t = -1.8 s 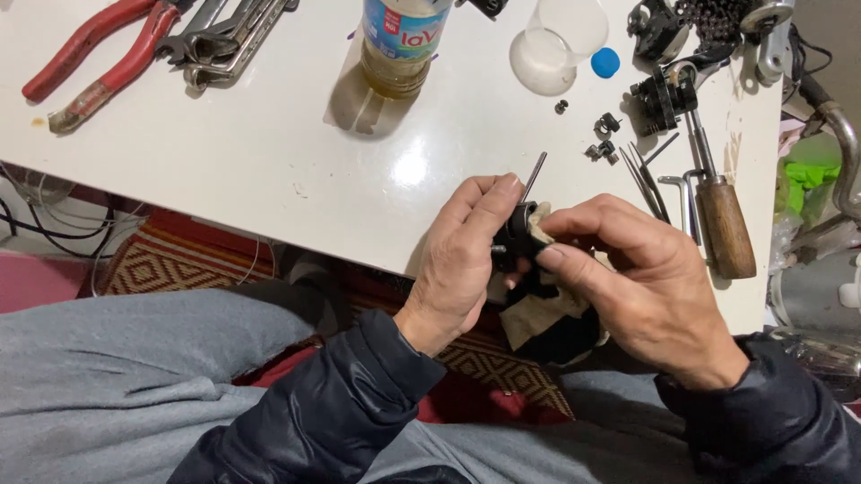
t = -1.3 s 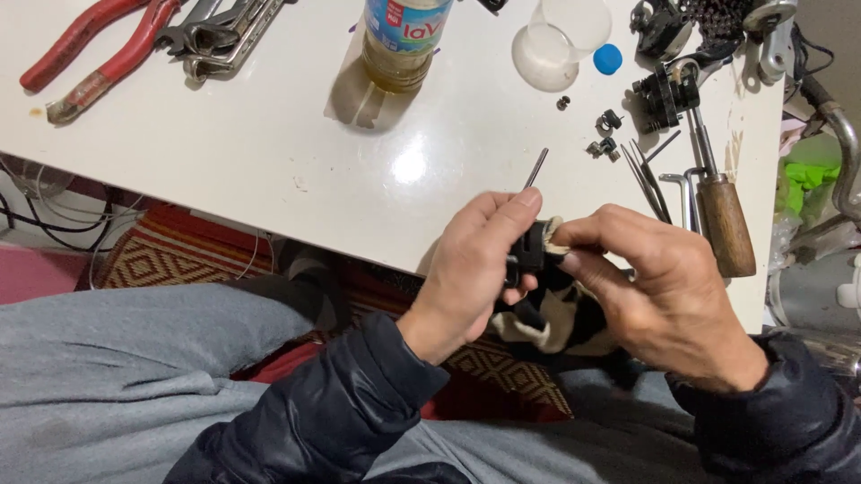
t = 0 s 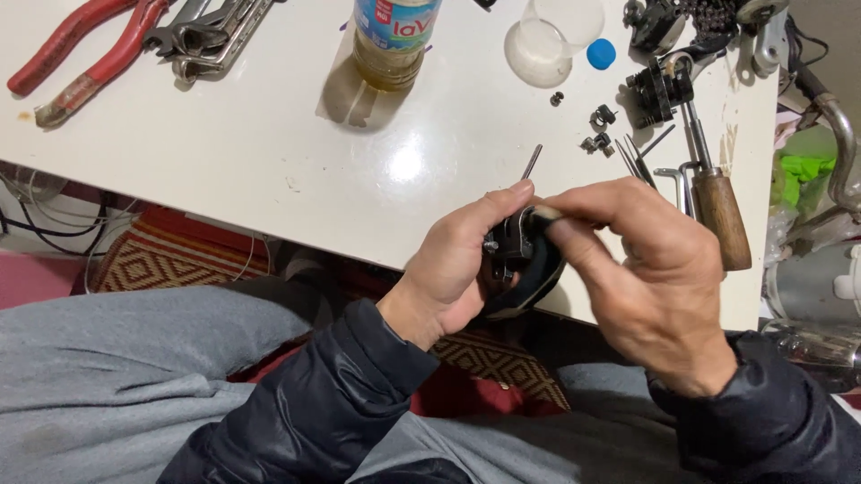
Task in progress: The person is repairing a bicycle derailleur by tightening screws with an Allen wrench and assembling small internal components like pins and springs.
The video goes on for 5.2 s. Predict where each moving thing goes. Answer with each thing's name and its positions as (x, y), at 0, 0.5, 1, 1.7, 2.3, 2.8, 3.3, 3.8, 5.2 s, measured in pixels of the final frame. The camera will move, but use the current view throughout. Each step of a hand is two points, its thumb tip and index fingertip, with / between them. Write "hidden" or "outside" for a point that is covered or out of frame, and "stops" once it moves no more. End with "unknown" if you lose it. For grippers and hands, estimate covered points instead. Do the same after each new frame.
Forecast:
black derailleur body: (511, 238) (515, 240) (500, 223) (514, 244) (513, 249) (514, 248) (506, 227) stops
black and beige striped cloth: (538, 273) (542, 266) (530, 277) (535, 281) (526, 288) (530, 287) (509, 287) (517, 282) (544, 264)
left hand: (516, 188)/(539, 209) (511, 188)/(538, 209) (488, 171)/(519, 194) (508, 183)/(536, 215) (511, 186)/(536, 217) (508, 184)/(533, 216) (491, 175)/(513, 210) (485, 172)/(517, 199) (479, 175)/(514, 198)
right hand: (558, 233)/(548, 213) (572, 222)/(567, 202) (574, 254)/(554, 246) (554, 233)/(548, 224) (549, 233)/(545, 223) (560, 228)/(551, 216) (531, 252)/(520, 234) (549, 245)/(541, 232) (583, 249)/(577, 213)

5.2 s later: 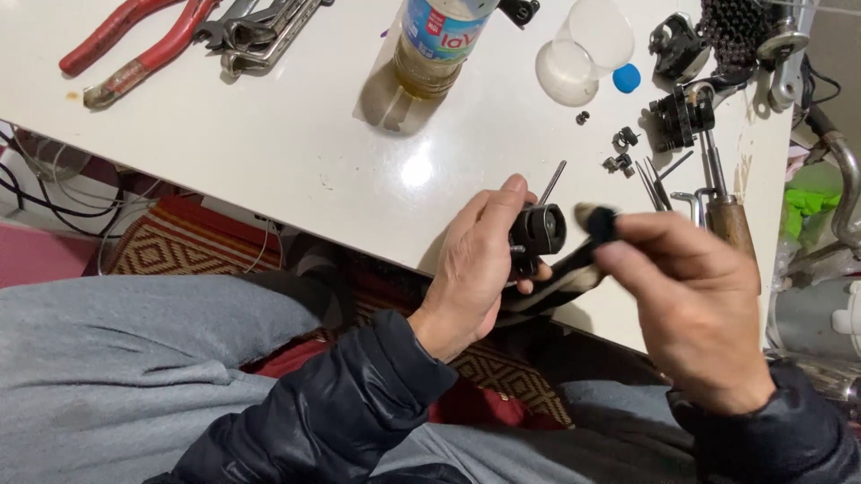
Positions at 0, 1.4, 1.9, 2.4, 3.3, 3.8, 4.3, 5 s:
black and beige striped cloth: (568, 273) (546, 273) (556, 271) (547, 278) (552, 273) (547, 269) (565, 268) (547, 281)
left hand: (511, 182)/(540, 206) (527, 206)/(528, 201) (526, 210)/(527, 208) (515, 200)/(517, 201) (534, 214)/(542, 209) (530, 209)/(544, 201) (521, 201)/(536, 187) (531, 207)/(538, 197)
right hand: (607, 260)/(603, 225) (567, 276)/(563, 261) (577, 271)/(582, 265) (573, 280)/(577, 261) (572, 261)/(568, 247) (566, 269)/(560, 258) (611, 240)/(611, 226) (570, 253)/(562, 239)

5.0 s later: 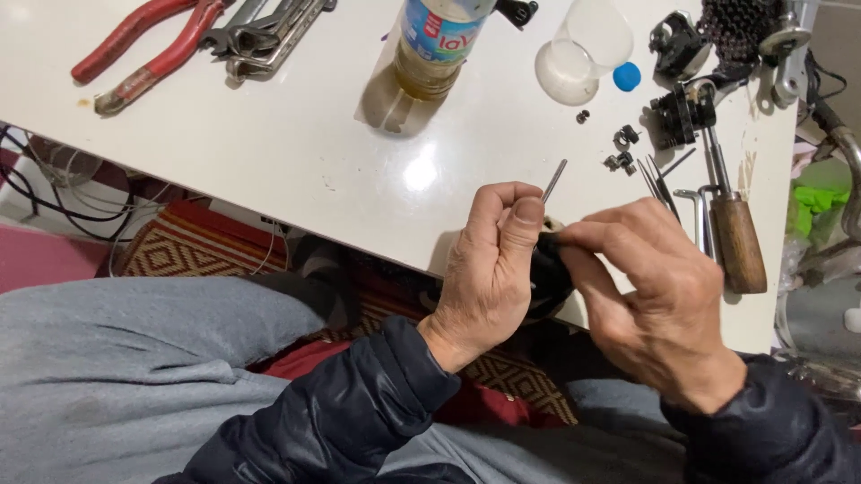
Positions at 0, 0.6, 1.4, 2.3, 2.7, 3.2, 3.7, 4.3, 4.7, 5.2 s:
black derailleur body: (545, 246) (546, 227) (533, 224) (546, 224) (545, 222) (511, 212) (467, 179) (472, 184) (473, 183) (479, 180)
black and beige striped cloth: (549, 282) (539, 292) (533, 285) (537, 289) (535, 289) (559, 268) (579, 264) (550, 270) (557, 275) (557, 275)
clear plastic cup: (587, 51) (587, 51) (587, 51) (587, 51) (587, 51) (587, 51) (587, 51) (587, 51) (587, 51) (792, 29)
left hand: (532, 209)/(539, 198) (525, 193)/(548, 175) (513, 193)/(520, 188) (533, 205)/(524, 191) (530, 204)/(520, 194) (499, 182)/(507, 178) (498, 181)/(458, 133) (495, 181)/(467, 146) (497, 179)/(468, 151) (501, 182)/(473, 150)
right hand: (572, 254)/(563, 240) (591, 251)/(589, 229) (557, 250)/(555, 238) (565, 249)/(571, 245) (567, 248)/(570, 236) (663, 201)/(667, 190) (668, 119)/(671, 117) (557, 140)/(554, 140) (617, 113)/(630, 80) (770, 72)/(781, 68)

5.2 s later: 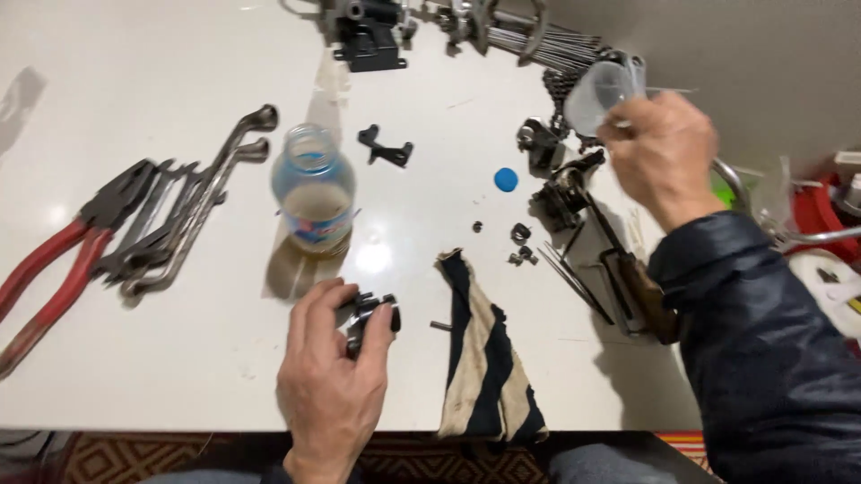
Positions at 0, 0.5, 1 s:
clear plastic cup: (601, 98) (639, 176) (643, 171)
right hand: (607, 123)/(614, 118) (641, 196)/(646, 182) (556, 224)/(549, 219)

